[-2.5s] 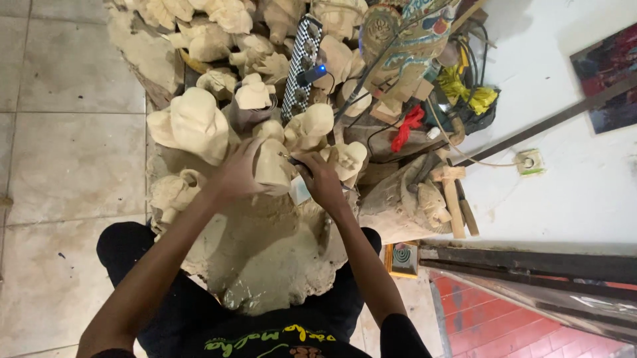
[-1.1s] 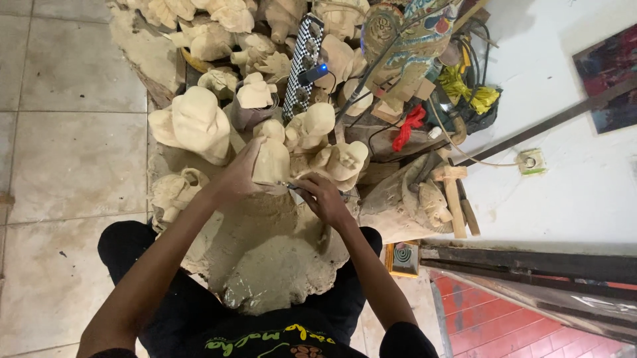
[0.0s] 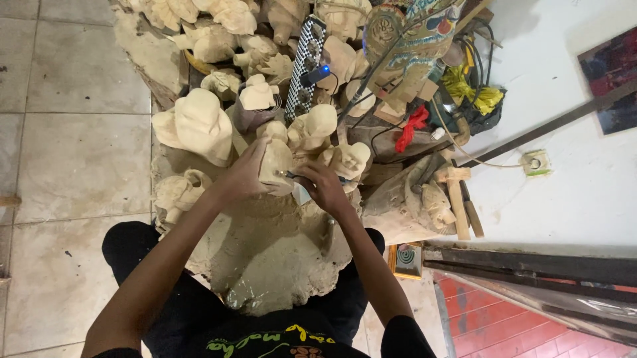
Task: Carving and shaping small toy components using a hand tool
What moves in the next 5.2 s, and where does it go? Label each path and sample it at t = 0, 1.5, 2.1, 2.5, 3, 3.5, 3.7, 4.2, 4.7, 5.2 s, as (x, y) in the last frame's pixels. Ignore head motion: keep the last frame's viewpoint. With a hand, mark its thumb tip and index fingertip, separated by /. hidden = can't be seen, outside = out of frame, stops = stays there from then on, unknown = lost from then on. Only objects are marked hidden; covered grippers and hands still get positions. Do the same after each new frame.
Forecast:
black handheld rotary tool: (306, 180) (302, 168) (301, 165) (301, 165) (301, 164) (302, 167) (303, 170) (302, 177) (300, 169) (307, 165)
right hand: (293, 174)/(291, 172) (289, 167)/(288, 162) (286, 164)/(285, 163) (288, 164)/(289, 161) (288, 165)/(290, 163) (290, 167)/(291, 164) (290, 170)/(292, 169) (289, 177)/(291, 177) (288, 169)/(288, 167) (292, 165)/(292, 158)

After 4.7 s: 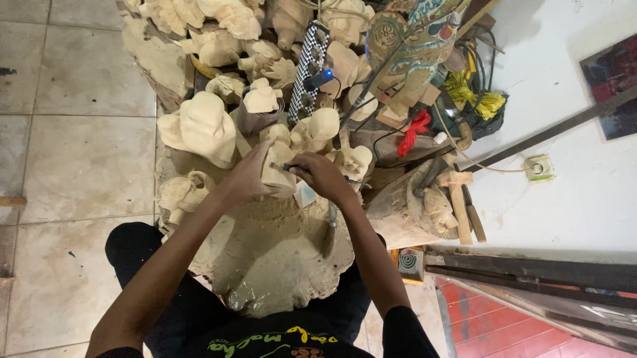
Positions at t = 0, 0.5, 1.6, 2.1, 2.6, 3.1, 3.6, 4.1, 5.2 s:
black handheld rotary tool: (303, 171) (309, 167) (310, 167) (308, 172) (309, 172) (307, 173) (307, 178) (308, 180) (307, 193)
right hand: (291, 171)/(291, 169) (294, 167)/(294, 160) (300, 167)/(301, 165) (294, 171)/(294, 168) (297, 170)/(297, 171) (297, 174)/(299, 174) (296, 180)/(297, 177) (296, 179)/(297, 177) (294, 192)/(293, 187)

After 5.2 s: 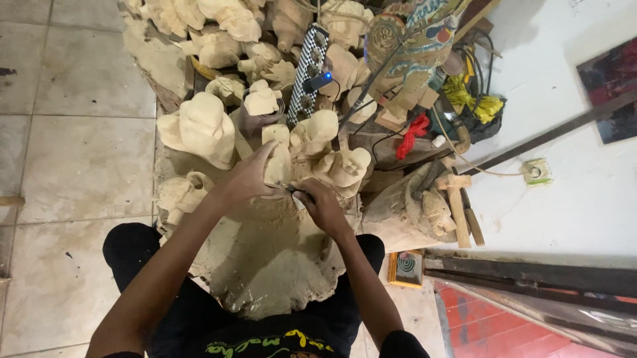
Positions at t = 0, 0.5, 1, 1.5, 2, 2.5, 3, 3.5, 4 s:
pale carved wooden puppet head: (278, 162) (277, 162) (277, 160) (277, 161) (277, 160) (274, 165) (272, 178) (279, 178) (282, 161)
black handheld rotary tool: (306, 195) (302, 195) (301, 195) (300, 193) (301, 196) (314, 183) (302, 182) (308, 191) (303, 193)
left hand: (285, 195)/(281, 141) (282, 194)/(279, 140) (287, 198)/(281, 141) (284, 196)/(277, 141) (287, 199)/(279, 141) (280, 200)/(278, 141) (278, 181)/(274, 138) (288, 153)/(278, 144) (274, 137)/(267, 120)
right hand: (292, 193)/(292, 188) (293, 190)/(293, 187) (290, 190)/(290, 188) (291, 186)/(292, 185) (291, 190)/(291, 188) (308, 180)/(306, 174) (302, 178)/(298, 171) (306, 176)/(301, 171) (309, 168)/(305, 162)

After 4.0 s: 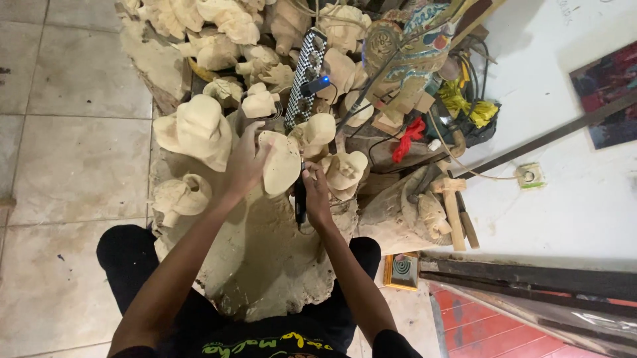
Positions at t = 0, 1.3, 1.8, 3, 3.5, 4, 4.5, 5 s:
pale carved wooden puppet head: (280, 164) (284, 158) (280, 152) (280, 150) (282, 151) (283, 151) (283, 152) (284, 158)
black handheld rotary tool: (301, 196) (304, 184) (315, 175) (316, 173) (315, 175) (314, 174) (315, 177) (319, 160)
left hand: (272, 140)/(266, 123) (301, 186)/(277, 141) (281, 181)/(273, 149) (282, 177)/(276, 132) (282, 177)/(276, 132) (284, 176)/(278, 135) (283, 175)/(278, 133) (287, 183)/(281, 141)
right hand: (307, 171)/(302, 165) (312, 164)/(307, 157) (319, 163)/(315, 154) (308, 169)/(308, 159) (310, 170)/(309, 159) (309, 170)/(308, 164) (309, 172)/(307, 165) (313, 157)/(314, 149)

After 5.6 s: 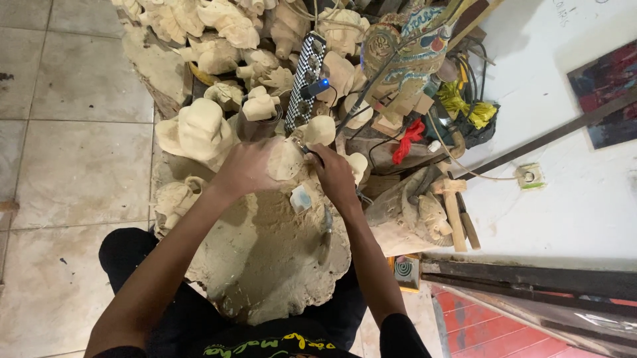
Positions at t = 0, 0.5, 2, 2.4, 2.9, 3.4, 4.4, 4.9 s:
black handheld rotary tool: (317, 159) (315, 162) (317, 164) (317, 169) (324, 171) (326, 172) (321, 159) (315, 158)
left hand: (289, 184)/(281, 144) (291, 184)/(280, 145) (289, 187)/(282, 148) (285, 185)/(282, 142) (288, 186)/(280, 143) (285, 185)/(280, 143) (289, 188)/(284, 136) (296, 178)/(272, 130)
right hand: (305, 154)/(310, 143) (305, 157)/(308, 149) (303, 160)/(305, 158) (303, 168)/(305, 168) (313, 168)/(314, 169) (314, 170)/(315, 167) (314, 154)/(314, 149) (310, 152)/(309, 148)

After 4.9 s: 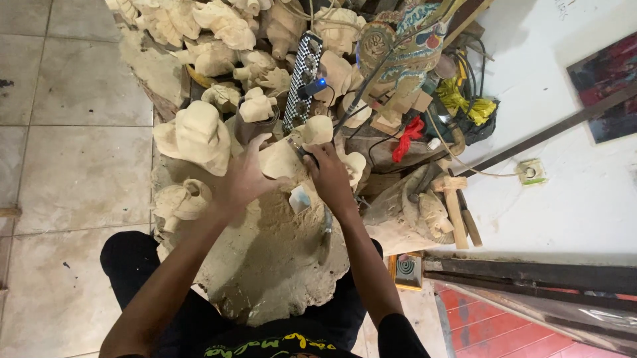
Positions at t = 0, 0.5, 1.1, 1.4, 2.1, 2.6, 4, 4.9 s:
black handheld rotary tool: (312, 159) (308, 160) (303, 164) (302, 164) (303, 167) (304, 168) (308, 177) (309, 177)
left hand: (293, 180)/(267, 133) (295, 173)/(268, 130) (296, 177)/(274, 131) (295, 179)/(275, 131) (291, 171)/(266, 126) (295, 172)/(266, 126) (288, 172)/(276, 130) (286, 168)/(273, 129)
right hand: (306, 154)/(306, 149) (303, 154)/(302, 150) (297, 158)/(298, 153) (296, 158)/(296, 152) (295, 166)/(298, 163) (296, 165)/(297, 160) (301, 175)/(300, 168) (302, 173)/(301, 166)

